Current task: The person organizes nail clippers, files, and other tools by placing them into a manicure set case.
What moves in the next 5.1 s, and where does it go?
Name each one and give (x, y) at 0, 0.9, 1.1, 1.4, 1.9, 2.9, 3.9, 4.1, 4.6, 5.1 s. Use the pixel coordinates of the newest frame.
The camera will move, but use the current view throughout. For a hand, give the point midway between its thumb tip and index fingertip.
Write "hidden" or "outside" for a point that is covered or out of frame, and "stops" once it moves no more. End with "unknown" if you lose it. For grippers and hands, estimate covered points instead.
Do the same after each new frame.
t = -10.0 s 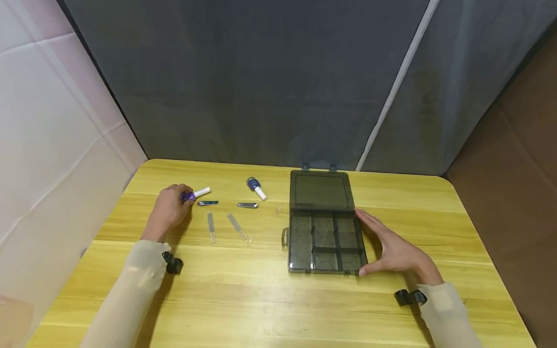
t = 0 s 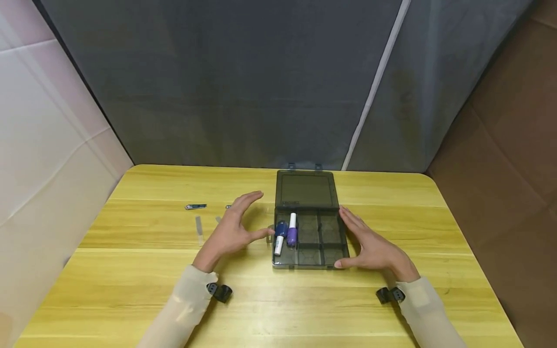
metal nail clipper: (196, 206) (196, 206) (196, 206) (196, 206) (196, 206) (197, 208) (205, 200) (210, 200) (221, 201) (236, 203)
left hand: (257, 211) (220, 198) (211, 196) (201, 193) (188, 195) (183, 210) (193, 203) (197, 204) (208, 205) (221, 209)

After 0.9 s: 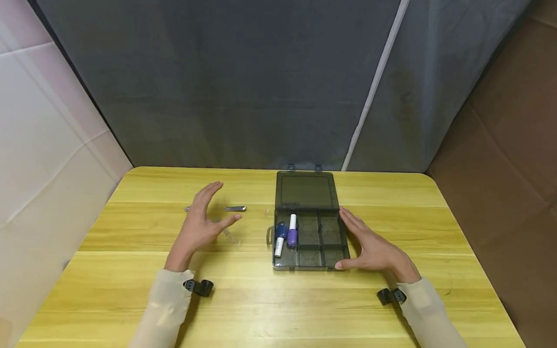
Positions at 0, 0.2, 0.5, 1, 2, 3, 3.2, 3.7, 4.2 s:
metal nail clipper: (188, 208) (188, 208) (188, 208) (188, 208) (196, 210) (204, 202) (209, 202) (220, 203) (235, 205)
left hand: (220, 200) (210, 197) (201, 195) (188, 197) (183, 212) (192, 205) (196, 205) (207, 207) (221, 210)

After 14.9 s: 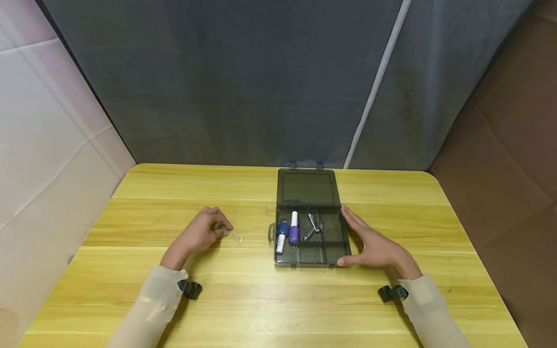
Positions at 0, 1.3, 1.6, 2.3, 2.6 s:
clear glass nail file: (229, 231) (237, 220) (244, 220) (259, 215) (268, 214)
left hand: (219, 229) (228, 220) (235, 221) (249, 217) (257, 216)

